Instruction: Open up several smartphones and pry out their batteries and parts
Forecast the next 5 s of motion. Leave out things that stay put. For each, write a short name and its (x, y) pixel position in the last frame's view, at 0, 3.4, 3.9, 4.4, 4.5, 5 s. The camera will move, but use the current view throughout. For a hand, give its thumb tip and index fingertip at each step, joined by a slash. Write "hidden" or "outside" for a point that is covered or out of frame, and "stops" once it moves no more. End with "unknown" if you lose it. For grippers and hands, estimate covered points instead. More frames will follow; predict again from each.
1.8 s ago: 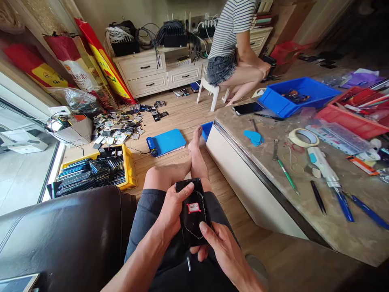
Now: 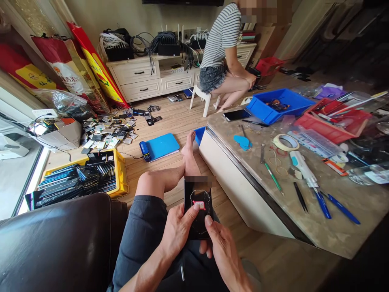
rose-gold smartphone: hidden hidden outside (13, 260) (66, 240) (180, 197)
left hand: (199, 204)/(198, 218) (58, 208)/(61, 225) outside (18, 254)/(29, 248) (62, 229)/(81, 214) (174, 184)/(175, 180)

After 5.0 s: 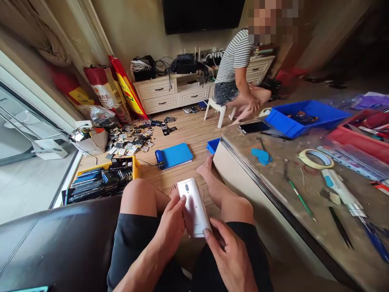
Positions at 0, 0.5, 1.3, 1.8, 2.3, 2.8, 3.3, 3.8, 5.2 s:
left hand: (189, 194)/(190, 190) (177, 190)/(200, 190) (172, 189)/(202, 192) (173, 191)/(203, 194) (175, 189)/(205, 197) (173, 188)/(206, 200) (174, 189)/(206, 200) (172, 188)/(199, 190) (199, 208)/(182, 184)
right hand: (205, 228)/(203, 220) (205, 228)/(201, 234) (201, 228)/(199, 238) (201, 230)/(199, 238) (202, 232)/(200, 242) (202, 232)/(201, 245) (202, 232)/(201, 245) (203, 233)/(203, 247) (203, 238)/(198, 232)

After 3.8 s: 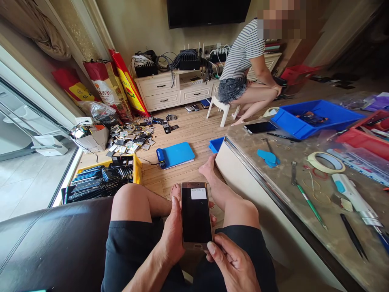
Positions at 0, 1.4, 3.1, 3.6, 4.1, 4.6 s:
rose-gold smartphone: (196, 215) (199, 218) (184, 216) (190, 225) (191, 229) (185, 232)
small flat pry blade with taped grip: (341, 202) (341, 202) hidden hidden hidden (204, 244)
left hand: (175, 192)/(204, 194) (205, 214)/(185, 186) (181, 196)/(194, 194) (187, 200)/(194, 205) (190, 202)/(195, 203) (181, 199)/(198, 202)
right hand: (208, 241)/(208, 255) (208, 246)/(202, 239) (342, 214)/(331, 205) unknown

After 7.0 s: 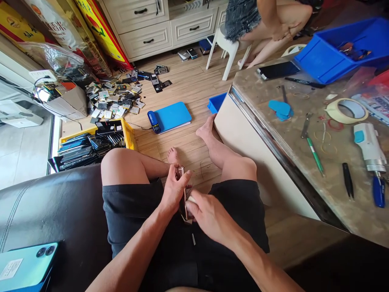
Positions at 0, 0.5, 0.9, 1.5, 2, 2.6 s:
rose-gold smartphone: (184, 195) (184, 186) (190, 188) (205, 192) (214, 200) (215, 213)
small flat pry blade with taped grip: (190, 200) (195, 199) (207, 195) (241, 197) (353, 162) (368, 169)
right hand: (190, 201)/(192, 209) (194, 198)/(195, 207) (207, 192)/(201, 193) (230, 194)/(221, 195) (351, 152)/(361, 148) (225, 202)/(218, 196)

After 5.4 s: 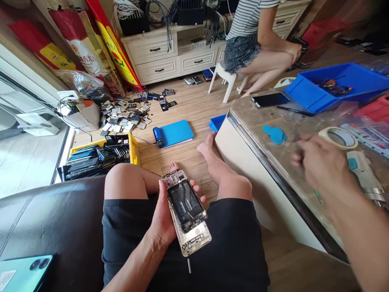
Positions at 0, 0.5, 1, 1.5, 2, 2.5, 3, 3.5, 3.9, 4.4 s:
rose-gold smartphone: (185, 207) (183, 223) (180, 240) (182, 247) (185, 248) (183, 244) (186, 255) (189, 261) stops
long thin metal spudger: hidden (232, 218) (239, 227) (212, 228) (217, 258) (201, 259) (201, 203) (198, 201) (194, 206) (199, 208)
left hand: (165, 177)/(193, 180) (171, 184)/(204, 205) (174, 193)/(207, 225) (177, 198)/(208, 235) (178, 199)/(211, 231) (181, 201)/(201, 224) (185, 207)/(209, 246) (191, 210)/(212, 253) (188, 210)/(211, 250) (193, 211)/(213, 247)

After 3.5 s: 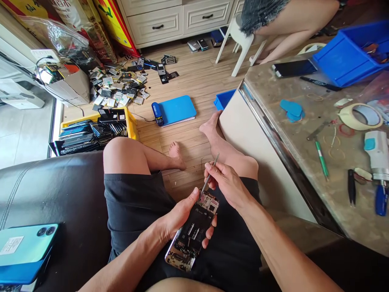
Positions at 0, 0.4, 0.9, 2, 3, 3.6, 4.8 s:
long thin metal spudger: (209, 176) (203, 181) (212, 183) (225, 183) (205, 188) (197, 191) hidden
left hand: (196, 186)/(217, 224) (192, 186)/(215, 221) (196, 187)/(217, 219) (195, 184)/(216, 214) (195, 190)/(213, 227) (193, 186)/(210, 217) (204, 188)/(211, 186)
right hand: (204, 162)/(206, 175) (198, 166)/(200, 181) (216, 167)/(208, 186) (231, 168)/(224, 179) (201, 178)/(203, 194) (200, 172)/(200, 187) (209, 175)/(204, 190)

